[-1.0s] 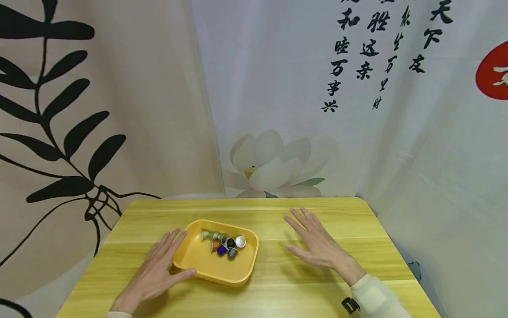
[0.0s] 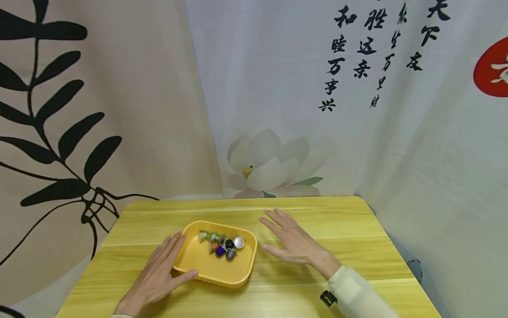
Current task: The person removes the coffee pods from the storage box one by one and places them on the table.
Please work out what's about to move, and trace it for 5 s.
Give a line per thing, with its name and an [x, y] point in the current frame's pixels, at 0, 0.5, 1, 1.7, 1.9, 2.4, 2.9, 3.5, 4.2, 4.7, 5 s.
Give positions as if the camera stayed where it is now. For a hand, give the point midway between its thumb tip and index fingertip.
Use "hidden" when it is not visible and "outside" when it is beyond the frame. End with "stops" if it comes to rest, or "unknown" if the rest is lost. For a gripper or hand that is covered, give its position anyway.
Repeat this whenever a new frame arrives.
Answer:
right hand: [256, 231] [241, 234] [231, 240] [225, 251] [225, 253] [224, 256] [225, 259] [226, 260] [224, 259] [224, 254] [228, 251]

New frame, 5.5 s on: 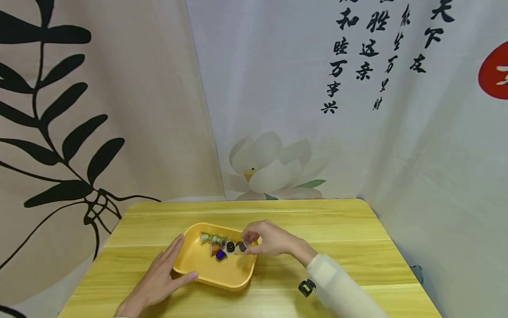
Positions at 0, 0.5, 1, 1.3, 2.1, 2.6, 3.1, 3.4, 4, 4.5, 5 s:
dark gray coffee pod: [243, 246] [259, 242] [274, 240] [278, 240] [277, 243] stops
right hand: [238, 247] [253, 243] [266, 242] [268, 242] [269, 246] [268, 247] [268, 248] [268, 249] [267, 245] [268, 240] [268, 234]

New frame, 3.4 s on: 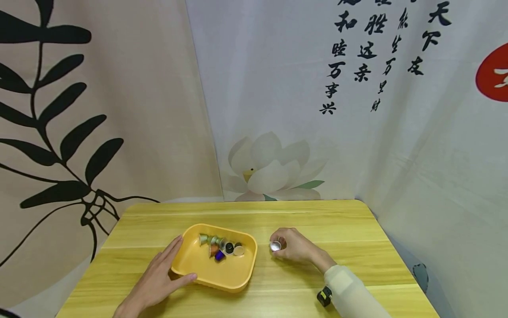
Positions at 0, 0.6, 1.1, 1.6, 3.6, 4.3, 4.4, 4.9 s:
right hand: [266, 250] [266, 245] [266, 241] [267, 235] [233, 233] [218, 247] [216, 248] [214, 256]

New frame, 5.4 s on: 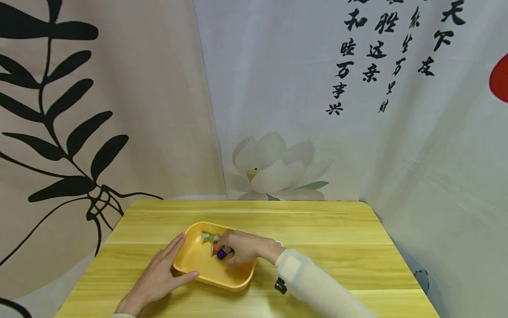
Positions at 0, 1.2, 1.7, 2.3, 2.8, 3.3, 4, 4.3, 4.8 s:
blue coffee pod: [221, 254] [221, 261] [222, 261] [223, 260] [227, 256] [232, 251] [241, 247] [244, 245] [250, 242]
right hand: [216, 258] [217, 263] [217, 263] [218, 262] [222, 258] [227, 254] [234, 249] [238, 246] [242, 243]

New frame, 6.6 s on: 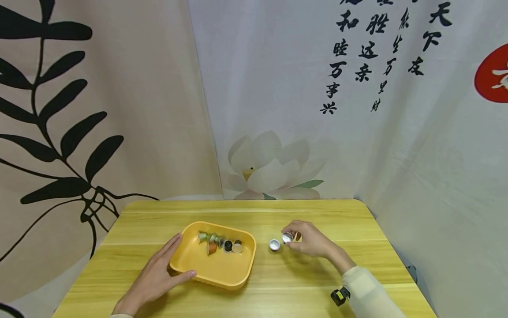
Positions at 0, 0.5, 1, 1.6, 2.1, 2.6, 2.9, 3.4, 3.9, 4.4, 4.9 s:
right hand: [280, 239] [281, 242] [281, 245] [280, 246] [280, 247] [280, 245] [281, 243] [282, 239] [276, 233] [262, 229] [243, 228]

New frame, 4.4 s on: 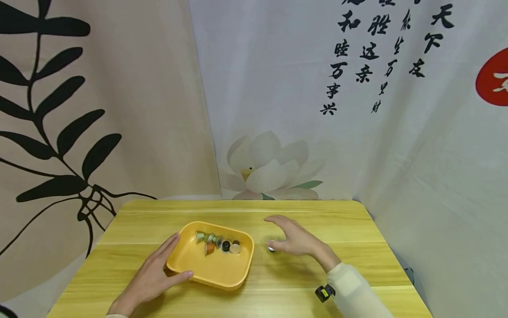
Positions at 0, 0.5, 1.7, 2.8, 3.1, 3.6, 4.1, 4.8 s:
right hand: [261, 230] [241, 229] [208, 242] [204, 255] [206, 259] stops

